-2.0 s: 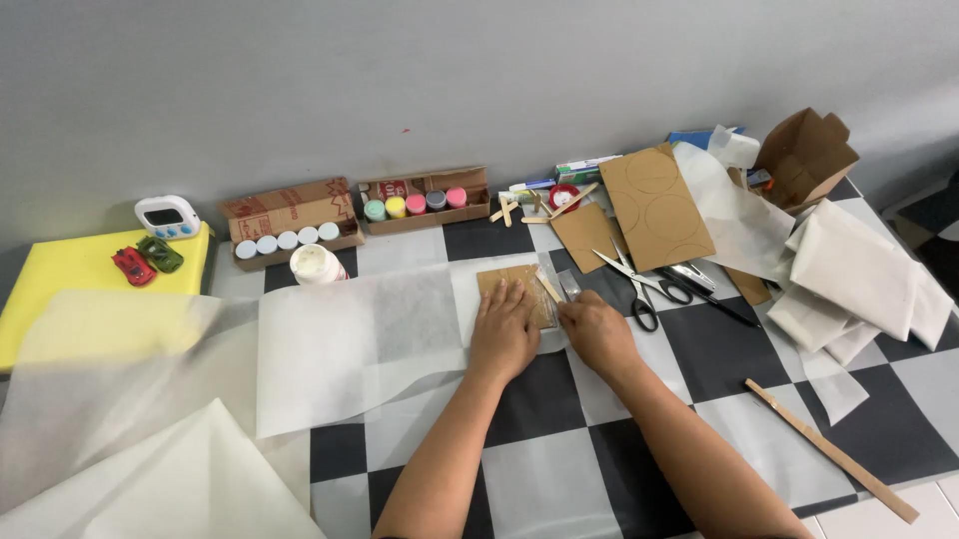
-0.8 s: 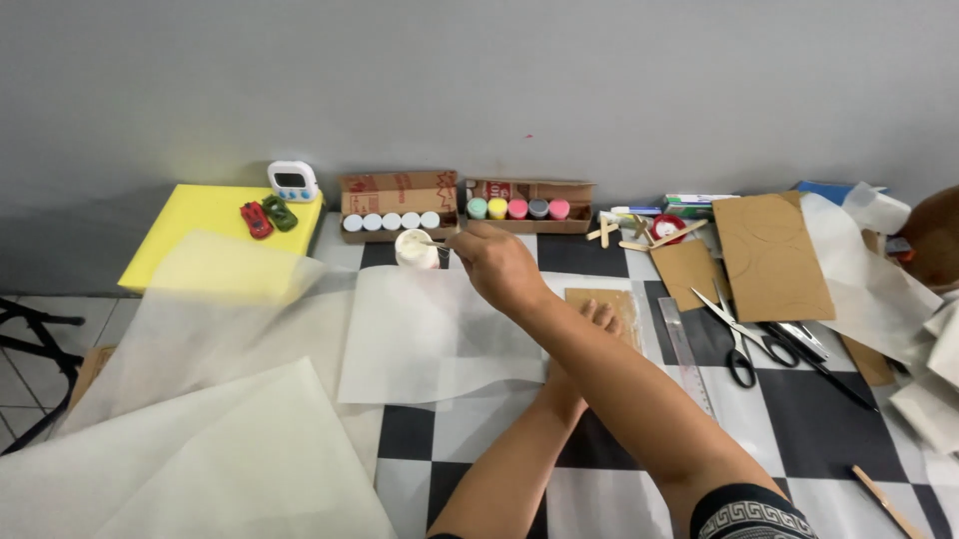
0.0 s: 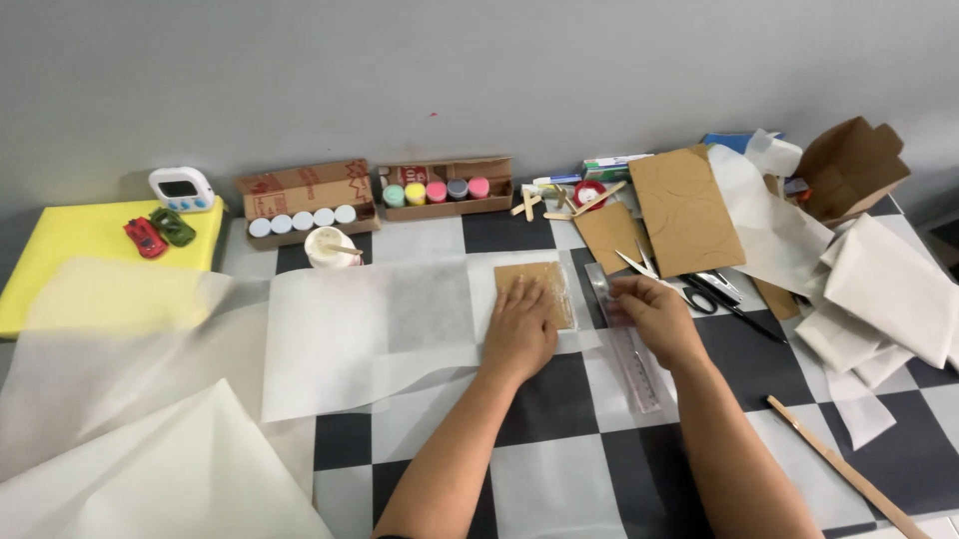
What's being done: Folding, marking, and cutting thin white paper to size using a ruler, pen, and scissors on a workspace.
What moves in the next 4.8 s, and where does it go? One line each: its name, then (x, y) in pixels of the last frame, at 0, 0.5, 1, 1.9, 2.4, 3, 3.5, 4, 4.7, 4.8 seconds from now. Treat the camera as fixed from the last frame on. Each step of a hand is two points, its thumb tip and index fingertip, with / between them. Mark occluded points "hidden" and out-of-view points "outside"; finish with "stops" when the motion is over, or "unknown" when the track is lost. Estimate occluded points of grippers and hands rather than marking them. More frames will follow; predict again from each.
clear plastic ruler: (623, 340) (614, 351) (644, 316) stops
left hand: (549, 323)/(549, 293) (552, 325)/(549, 294) (553, 325)/(549, 293) (554, 326)/(569, 302) (553, 326)/(566, 306) (552, 327)/(566, 308) (549, 327)/(556, 294) (549, 329)/(548, 279) (552, 326)/(550, 292) (549, 324)/(549, 293)
right hand: (623, 301)/(609, 284) (580, 352)/(589, 321) (582, 352)/(590, 324) (577, 348)/(570, 360) (598, 316)/(569, 304) (593, 290)/(556, 270) (599, 338)/(566, 325) (593, 319)/(585, 334) (579, 290)/(572, 303) (586, 287)/(580, 289)

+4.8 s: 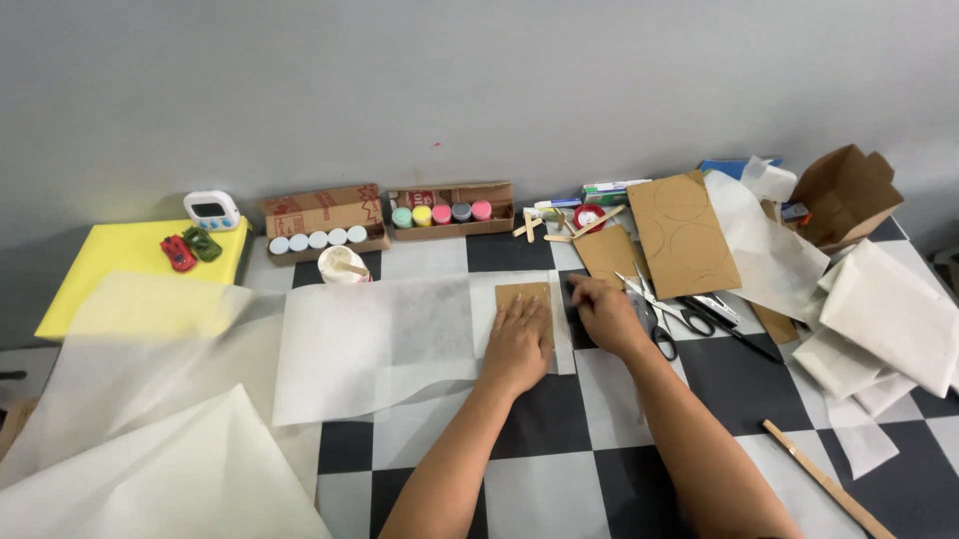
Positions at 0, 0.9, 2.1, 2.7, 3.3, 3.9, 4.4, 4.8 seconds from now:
thin white paper strip: (408, 343) (423, 344) (401, 359) (413, 377) (416, 378) (417, 388) stops
small cardboard rectangle: (523, 301) (547, 312) hidden hidden hidden hidden hidden hidden
left hand: (544, 339)/(546, 309) (545, 316)/(551, 299) (498, 308)/(492, 311) (484, 339)/(475, 338) (485, 350)/(480, 349) (488, 362)/(474, 363) (490, 361)/(475, 369) (504, 368)/(472, 379)
right hand: (583, 304)/(577, 306) (571, 325)/(587, 287) (533, 340)/(530, 313) (536, 357)/(527, 332) (537, 357)/(530, 335) (536, 364)/(527, 339) (538, 363)/(527, 338) (543, 358)/(534, 323)

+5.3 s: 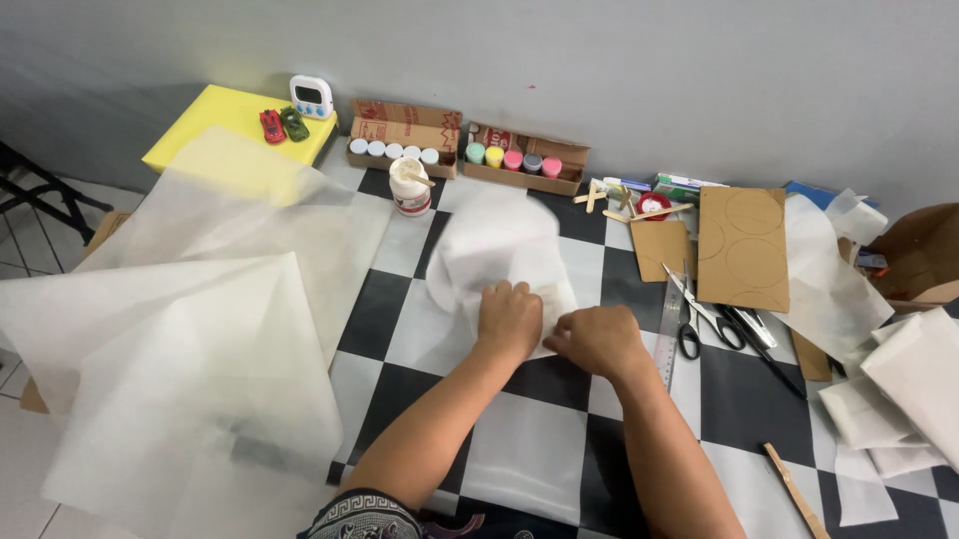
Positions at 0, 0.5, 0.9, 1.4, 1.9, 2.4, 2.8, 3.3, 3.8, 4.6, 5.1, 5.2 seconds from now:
thin white paper strip: (499, 262) (557, 249) (548, 271) (549, 275) (556, 277) (549, 288) (537, 287) (531, 260) (534, 252) (521, 253) (526, 261) (527, 261)
black-handled scissors: (691, 304) (691, 304) (691, 304) (691, 304) (691, 304) (694, 317) (698, 325) (711, 311) (593, 277) (532, 335) (589, 335) (600, 333)
left hand: (532, 310)/(529, 315) (509, 329)/(512, 326) (509, 320)/(496, 285) (505, 317)/(497, 279) (496, 306)/(491, 273) (486, 302)/(461, 263) (451, 295)/(380, 249) (453, 276)/(450, 263) (464, 268)/(440, 252) (440, 262)/(413, 251) (436, 270)/(398, 228) (467, 275)/(422, 234)
right hand: (551, 342)/(561, 340) (541, 340)/(532, 320) (538, 321)/(529, 294) (537, 327)/(530, 301) (664, 334)/(680, 328) (698, 349)/(714, 337) (700, 355)/(724, 327) (733, 324)/(735, 312) (594, 310)/(587, 285) (544, 337)/(537, 352) (594, 375)/(598, 336) (615, 362)/(608, 326)

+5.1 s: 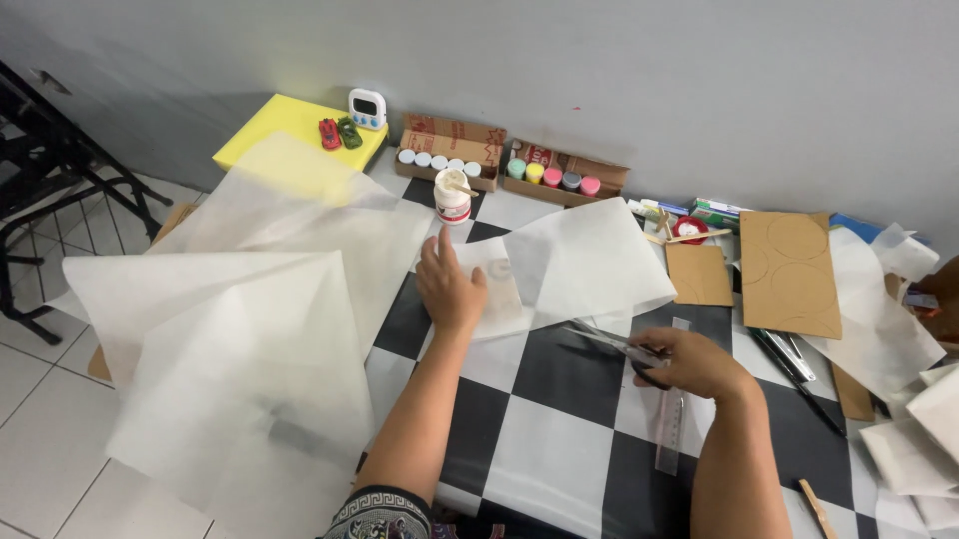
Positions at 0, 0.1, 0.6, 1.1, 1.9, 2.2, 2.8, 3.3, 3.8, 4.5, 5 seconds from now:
black-handled scissors: (622, 344) (634, 343) (587, 292) (590, 297) (588, 293) (588, 293) (588, 295) (592, 357) (555, 357) (545, 353) (550, 347)
left hand: (474, 272)/(442, 230) (504, 279)/(464, 237) (526, 295)/(509, 267) (517, 289)/(501, 266) (510, 282)/(512, 269) (502, 276)/(502, 256) (505, 284)/(509, 264) (509, 290)/(507, 262) (501, 285)/(502, 260) (500, 280)/(498, 258) (495, 287)/(456, 250)
right hand: (624, 386)/(629, 349) (646, 375)/(641, 340) (601, 327)/(602, 288) (602, 329)/(603, 293) (600, 328)/(603, 292) (601, 328)/(604, 292) (602, 328)/(604, 292) (598, 379)/(595, 375) (559, 370)/(559, 383) (550, 360)/(546, 371) (557, 353)/(552, 364)

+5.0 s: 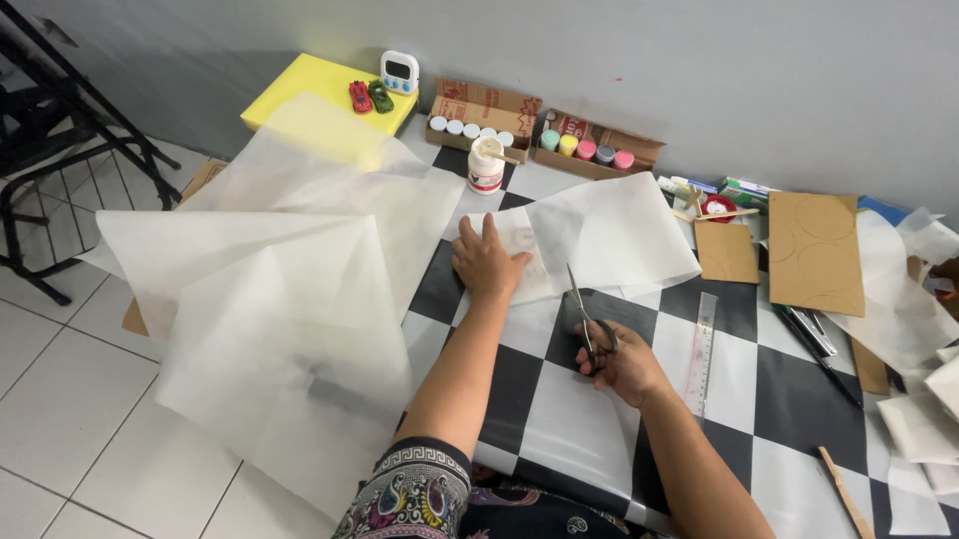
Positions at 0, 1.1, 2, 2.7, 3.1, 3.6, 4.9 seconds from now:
thin white paper strip: (584, 240) (591, 255) (601, 258) (615, 249) (619, 249) (616, 248) (613, 263)
clear plastic ruler: (700, 356) (700, 356) (670, 343) (589, 287) (561, 280) (559, 269) (559, 269)
black-handled scissors: (583, 314) (767, 318) stops
left hand: (525, 256)/(487, 218) (525, 267)/(534, 247) (555, 263)/(555, 248) (544, 242)/(542, 225) (564, 297)/(569, 262) (561, 281)/(560, 248) (562, 289)/(559, 247)
right hand: (587, 321)/(578, 333) (704, 344)/(728, 335) (649, 317)/(647, 295) (591, 282)/(569, 278) (589, 275)/(586, 261) (590, 274)/(587, 261) (707, 280)/(710, 265)

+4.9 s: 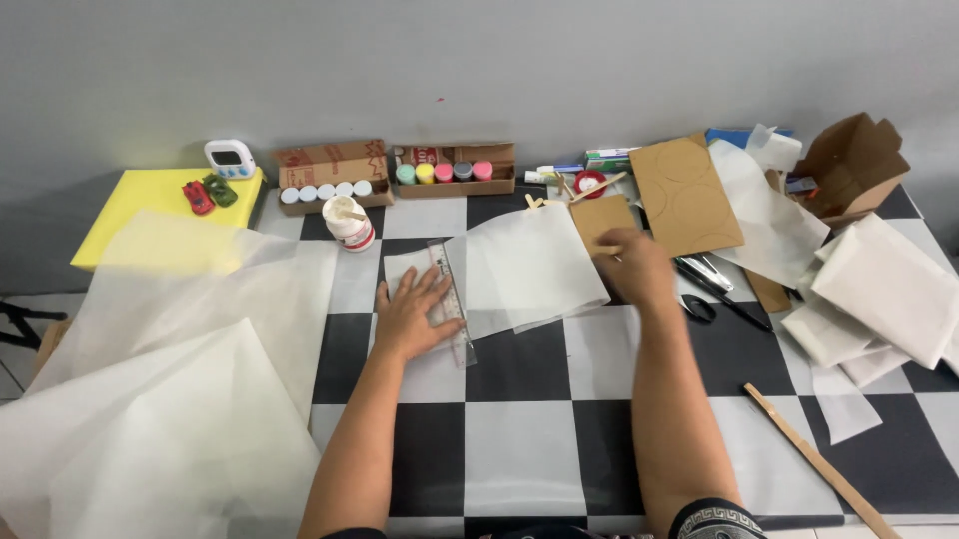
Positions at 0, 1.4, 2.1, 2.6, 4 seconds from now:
black pen: (730, 302) (726, 249) (489, 245) (483, 248) (479, 275)
right hand: (599, 260)/(598, 243) (711, 251)/(702, 234) (468, 244)/(468, 237) (468, 249)/(465, 245) (466, 271)/(463, 269)

